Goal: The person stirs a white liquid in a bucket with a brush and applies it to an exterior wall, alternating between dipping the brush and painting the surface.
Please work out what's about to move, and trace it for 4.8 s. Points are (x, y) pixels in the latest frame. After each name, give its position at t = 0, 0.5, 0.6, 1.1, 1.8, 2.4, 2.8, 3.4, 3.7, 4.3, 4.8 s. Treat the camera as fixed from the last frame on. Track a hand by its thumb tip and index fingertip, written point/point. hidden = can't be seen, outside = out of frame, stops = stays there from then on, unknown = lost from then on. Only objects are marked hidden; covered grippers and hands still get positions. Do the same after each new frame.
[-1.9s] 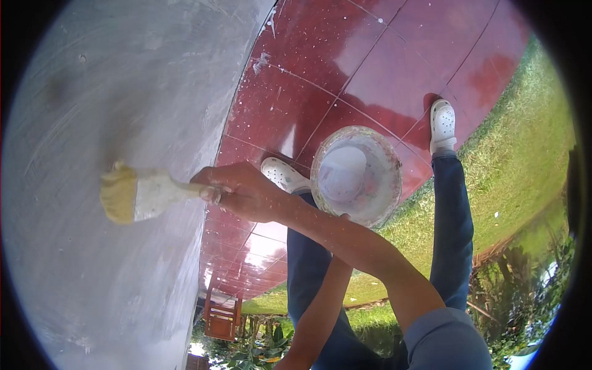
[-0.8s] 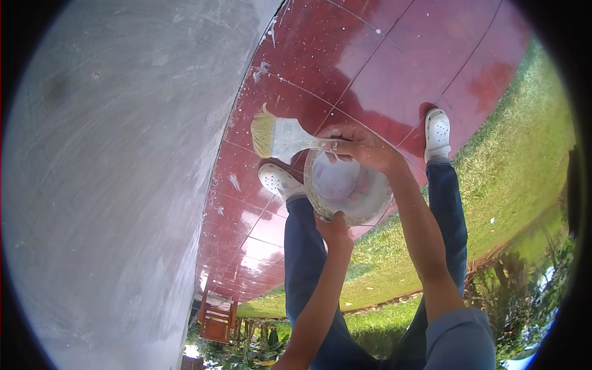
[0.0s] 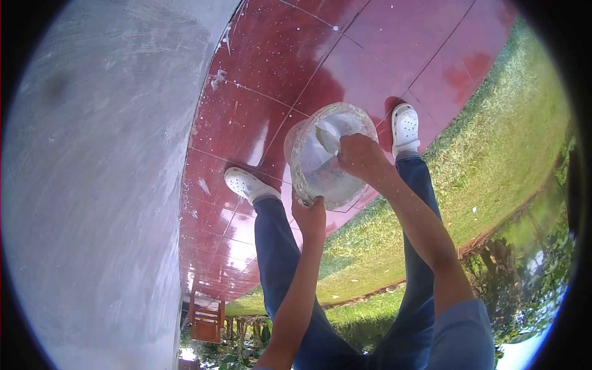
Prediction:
paint-stained plastic bucket: (328, 159) (334, 144) (328, 144) (304, 147) (251, 161) (259, 161) (262, 160) (266, 160) (268, 163) (274, 162) (281, 165)
wide paintbrush: (329, 142) (312, 143) (312, 154) (322, 115) (229, 32) (217, 62) (209, 84) (221, 54) (236, 19) (209, 102) outside
left hand: (320, 197)/(302, 181) (322, 194)/(304, 176) (317, 193)/(299, 177) (303, 192)/(276, 184) (260, 205)/(242, 196) (264, 203)/(249, 195) (267, 202)/(253, 193) (272, 203)/(254, 195) (275, 205)/(258, 195) (278, 205)/(260, 198) (282, 206)/(264, 198)
right hand: (342, 154)/(347, 151) (323, 158)/(326, 156) (326, 159)/(328, 155) (353, 134)/(340, 125) (235, 49)/(236, 38) outside (227, 85)/(219, 80) (231, 68)/(229, 62) (257, 16)/(245, 5) (226, 102)/(222, 106) outside

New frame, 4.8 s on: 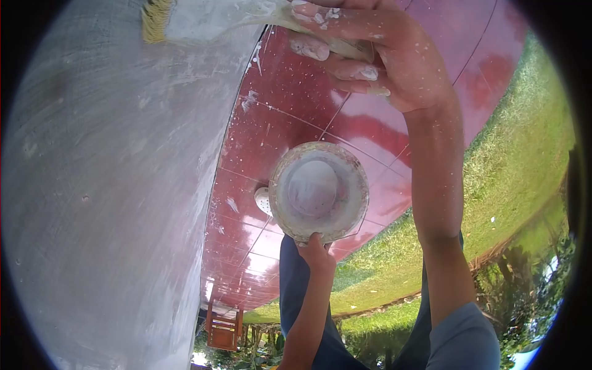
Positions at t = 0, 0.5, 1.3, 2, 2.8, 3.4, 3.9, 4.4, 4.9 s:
paint-stained plastic bucket: (318, 192) (317, 196) (313, 204) (312, 209) (315, 207) (322, 203) stops
wide paintbrush: (236, 17) (262, 50) (268, 78) (225, 88) (227, 73) (227, 43) outside (261, 32) hidden
left hand: (321, 234)/(301, 225) (320, 237)/(301, 227) (319, 244)/(300, 235) (319, 247)/(305, 235) (320, 245)/(301, 234) (322, 241)/(301, 230) (321, 240)/(301, 229) (323, 242)/(301, 229) (320, 249)/(301, 231)
right hand: (310, 8)/(273, 11) (275, 56)/(274, 60) (279, 83)/(279, 91) (248, 104)/(241, 106) (252, 89)/(244, 94) unknown

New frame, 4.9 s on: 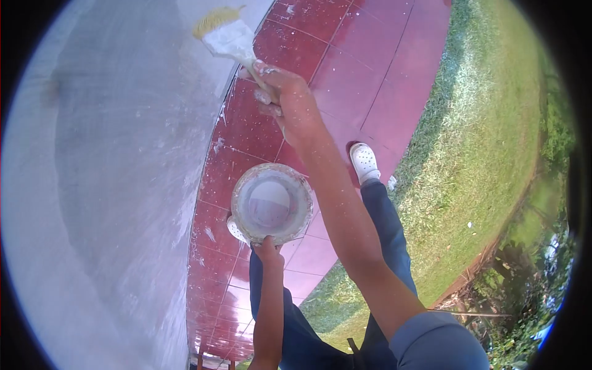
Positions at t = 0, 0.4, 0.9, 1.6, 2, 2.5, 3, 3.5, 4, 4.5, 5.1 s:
paint-stained plastic bucket: (271, 204) (293, 218) hidden hidden hidden hidden hidden hidden hidden hidden hidden
wide paintbrush: (233, 43) (67, 119) hidden hidden hidden hidden hidden hidden hidden hidden hidden
left hand: (272, 237)/(257, 228) (301, 286)/(287, 267) outside unknown
right hand: (261, 69)/(243, 78) (99, 188)/(89, 205) unknown

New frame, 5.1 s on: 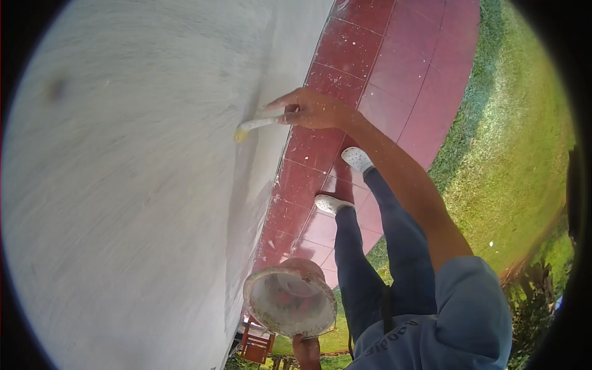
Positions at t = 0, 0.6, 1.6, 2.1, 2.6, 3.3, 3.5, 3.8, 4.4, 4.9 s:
wide paintbrush: (260, 123) (252, 232) (270, 49) (248, 204) (259, 132) (282, 33) (262, 104) (243, 203) (282, 60) (243, 105)
right hand: (278, 120)/(264, 109) (269, 219)/(252, 211) (290, 51)/(280, 43) (264, 208)/(251, 197) outside (305, 44)/(297, 34) outside (258, 192)/(252, 174) (277, 73)/(275, 63) (266, 114)/(258, 99)

